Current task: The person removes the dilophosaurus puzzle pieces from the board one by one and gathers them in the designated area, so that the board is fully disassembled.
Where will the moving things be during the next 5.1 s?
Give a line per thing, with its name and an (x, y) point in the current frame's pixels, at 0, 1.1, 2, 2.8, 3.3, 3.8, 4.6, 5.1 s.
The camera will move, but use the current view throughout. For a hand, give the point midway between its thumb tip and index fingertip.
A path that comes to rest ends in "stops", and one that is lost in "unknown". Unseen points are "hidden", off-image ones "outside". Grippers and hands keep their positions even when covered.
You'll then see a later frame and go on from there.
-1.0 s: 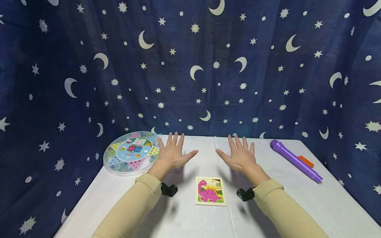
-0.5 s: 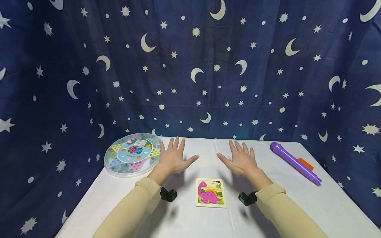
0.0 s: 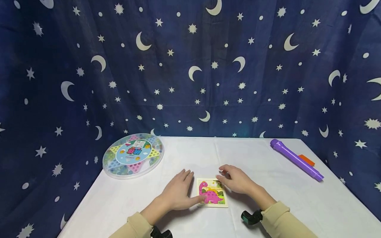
wooden dinosaur puzzle board: (212, 193) (211, 194) (211, 194) (211, 194) (212, 194) (212, 193) (201, 189) (199, 189)
puzzle piece with pink dinosaur head: (203, 184) (203, 184) (202, 184) (202, 183) (203, 181) (204, 182) (215, 173) (218, 171)
left hand: (199, 183) (209, 205) (208, 205) (207, 206) (208, 205) (207, 205) (197, 202) (195, 201)
right hand: (220, 174) (205, 184) (205, 184) (204, 183) (204, 182) (204, 183) (216, 171) (219, 170)

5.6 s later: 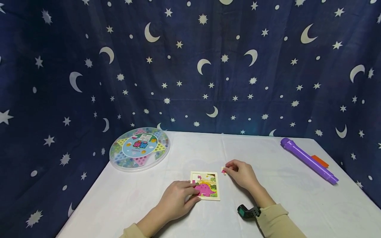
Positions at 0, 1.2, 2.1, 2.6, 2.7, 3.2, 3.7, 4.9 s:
right hand: (227, 169) (216, 168) (204, 174) (201, 179) stops

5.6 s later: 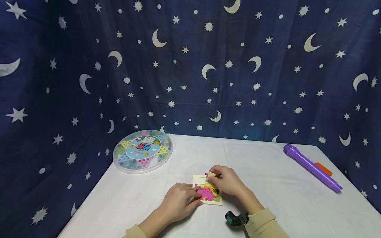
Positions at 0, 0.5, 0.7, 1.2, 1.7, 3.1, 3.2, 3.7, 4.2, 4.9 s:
cream puzzle piece with pink tip: (210, 175) (224, 171) (229, 171) (235, 173) (239, 174) (243, 175) stops
right hand: (209, 179) (224, 172) (230, 171) (237, 171) (242, 173) (241, 174) (240, 174) (229, 175) (220, 178) (215, 183)

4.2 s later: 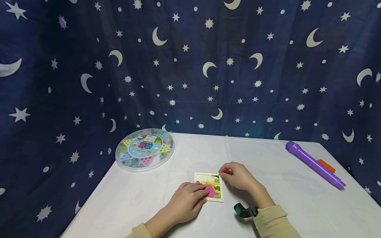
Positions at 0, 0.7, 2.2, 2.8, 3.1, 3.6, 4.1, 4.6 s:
puzzle piece with green foliage: (215, 178) (215, 178) (215, 176) (215, 175) (215, 175) (215, 175) (215, 175) (224, 169)
right hand: (222, 176) (217, 181) (216, 180) (215, 180) (215, 178) (215, 175) (216, 176) (225, 169)

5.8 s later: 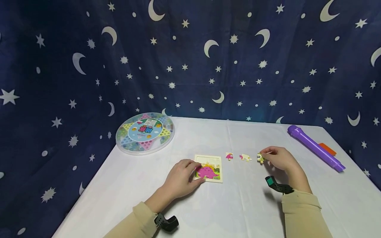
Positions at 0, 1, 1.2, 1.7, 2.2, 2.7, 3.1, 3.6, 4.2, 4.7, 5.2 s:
puzzle piece with pink dinosaur neck: (199, 167) (199, 167) (199, 167) (199, 167) (199, 167) (199, 167) (200, 167) (200, 167) (201, 166) (202, 165) (207, 162)
right hand: (263, 155) (266, 157) (262, 154) (242, 154) (216, 160) (204, 165) (201, 167) (202, 169) (202, 167) (204, 168) (209, 163)

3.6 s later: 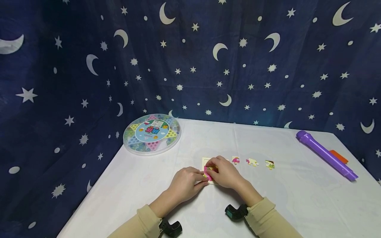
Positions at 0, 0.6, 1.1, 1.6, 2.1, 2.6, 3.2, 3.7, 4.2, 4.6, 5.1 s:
puzzle piece with pink dinosaur neck: (207, 169) (208, 169) (209, 168) (213, 164) (226, 161) (238, 165) (237, 170) (237, 170) (237, 171) hidden hidden
right hand: (208, 171) (208, 170) (210, 171) (215, 166) (229, 163) (240, 165) (239, 170) (240, 169) (234, 165) (221, 167) (216, 167)

